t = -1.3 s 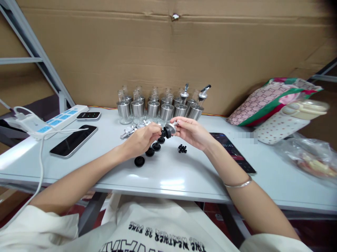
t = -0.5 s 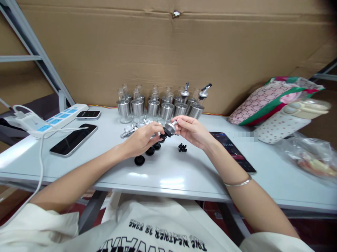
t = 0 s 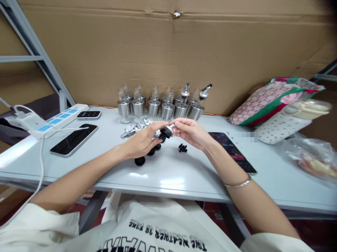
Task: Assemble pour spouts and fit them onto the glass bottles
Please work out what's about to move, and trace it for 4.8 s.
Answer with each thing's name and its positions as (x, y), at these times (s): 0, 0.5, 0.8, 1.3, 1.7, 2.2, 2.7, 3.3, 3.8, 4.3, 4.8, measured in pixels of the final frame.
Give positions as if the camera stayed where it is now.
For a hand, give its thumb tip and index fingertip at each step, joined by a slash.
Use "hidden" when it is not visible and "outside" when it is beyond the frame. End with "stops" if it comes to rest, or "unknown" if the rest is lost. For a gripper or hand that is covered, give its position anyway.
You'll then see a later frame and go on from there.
silver pour spout with black stopper base: (167, 131) (166, 132) (165, 133) (165, 134) (162, 129) (161, 130) (161, 131) (160, 131) (159, 134) (159, 138) (160, 139)
left hand: (161, 138)/(170, 124) (161, 139)/(172, 125) (160, 138)/(171, 127) (159, 138)/(170, 130) (163, 134)/(165, 125) (161, 132)/(165, 127) (161, 133)/(165, 127) (160, 136)/(163, 126) (157, 141)/(164, 127) (157, 143)/(166, 132) (156, 145)/(165, 137)
right hand: (175, 123)/(171, 124) (174, 124)/(170, 125) (174, 123)/(170, 125) (173, 124)/(170, 126) (167, 124)/(167, 123) (163, 132)/(163, 129) (163, 135)/(162, 130) (163, 139)/(160, 132) (162, 141)/(162, 135) (164, 145)/(161, 136) (163, 147)/(163, 140)

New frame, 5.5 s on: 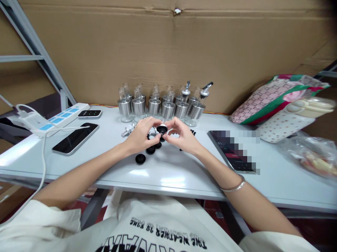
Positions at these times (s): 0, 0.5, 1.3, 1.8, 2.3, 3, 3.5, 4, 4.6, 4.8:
silver pour spout with black stopper base: (162, 130) (162, 131) (160, 134) (161, 135) (162, 139) (163, 138) (162, 137) (161, 132) stops
black spout lever cap: hidden hidden hidden hidden (193, 135) (171, 129) (168, 130) stops
left hand: (159, 134)/(162, 127) (162, 136)/(164, 127) (154, 138)/(163, 138) (159, 140)/(163, 138) (159, 148)/(164, 144) (159, 143)/(166, 141) stops
right hand: (162, 137)/(168, 130) (163, 135)/(167, 130) (179, 122)/(177, 126) (195, 131)/(193, 133) (195, 133)/(192, 133) (173, 132)/(175, 133) (170, 135)/(176, 134) (169, 134)/(174, 134) (169, 133)/(169, 129) (170, 134)/(169, 129)

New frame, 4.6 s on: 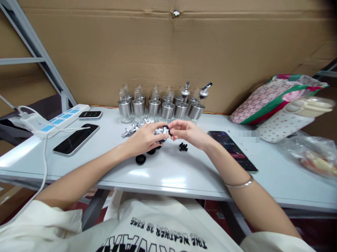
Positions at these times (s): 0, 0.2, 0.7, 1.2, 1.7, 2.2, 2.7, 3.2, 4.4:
right hand: (169, 134)/(169, 129) (170, 134)/(169, 129) (170, 132)/(171, 128) (171, 132)/(169, 128) (172, 131)/(169, 127) (172, 133)/(169, 128) (170, 135)/(168, 133) (167, 139)/(166, 138) (164, 137)/(165, 139)

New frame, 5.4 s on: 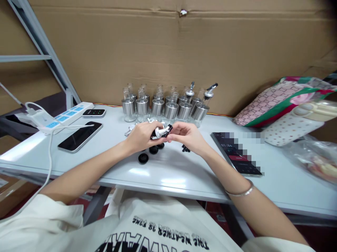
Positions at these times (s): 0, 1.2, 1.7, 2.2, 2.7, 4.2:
silver pour spout with black stopper base: (159, 133) (165, 133) (201, 119) (209, 115) (214, 123) (197, 127)
black spout lever cap: (167, 130) (171, 130) (203, 111) (214, 109) hidden hidden
glass bottle with steel sleeve: (171, 111) (171, 111) (171, 111) (177, 104) (178, 153) (177, 161)
left hand: (168, 140)/(162, 129) (167, 139)/(163, 129) (172, 104)/(169, 87) (178, 89)/(178, 80) (188, 138)/(186, 121) (190, 123)/(192, 135)
right hand: (165, 138)/(169, 135) (171, 125)/(166, 130) (205, 103)/(200, 115) (215, 99)/(211, 110) (233, 96)/(222, 125) (178, 104)/(178, 108)

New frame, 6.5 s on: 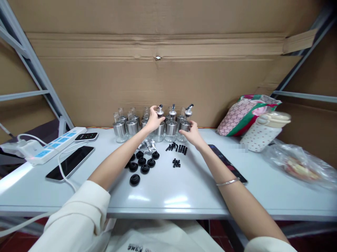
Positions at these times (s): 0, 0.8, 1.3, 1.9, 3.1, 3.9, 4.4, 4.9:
silver spout body: hidden hidden (150, 145) (151, 144) (159, 147) (158, 155) stops
small black plug: hidden hidden hidden hidden hidden (174, 161) (169, 153) (164, 148)
left hand: (164, 118)/(158, 107) (145, 148)/(152, 149) (139, 150)/(148, 154) (141, 147)/(149, 147) (156, 155)/(162, 148) (158, 162)/(162, 154) (158, 162)/(160, 155) (159, 162)/(159, 156)
right hand: (180, 130)/(187, 119) (166, 139)/(164, 139) (166, 138)/(164, 138) (167, 138)/(164, 139) (161, 142)/(164, 136) (176, 158)/(174, 161) (170, 152)/(170, 155) (164, 147)/(164, 148)

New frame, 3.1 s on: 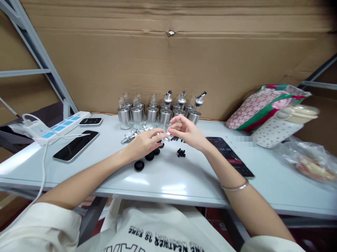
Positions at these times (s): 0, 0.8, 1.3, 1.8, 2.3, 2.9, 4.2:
silver spout body: (165, 135) (163, 144) (164, 144) (165, 142) (166, 144) stops
small black plug: hidden (179, 150) (174, 142) (170, 136) (172, 136) (172, 136) hidden
left hand: (162, 143)/(168, 136) (163, 150)/(168, 143) (163, 150)/(165, 143) (164, 150)/(165, 145) (165, 152)/(166, 148) (166, 151)/(166, 147) (167, 155)/(168, 148)
right hand: (169, 130)/(172, 124) (181, 148)/(179, 151) (176, 141)/(175, 144) (171, 135)/(170, 136) (171, 139)/(172, 134) (171, 141)/(173, 134) (179, 148)/(175, 149)

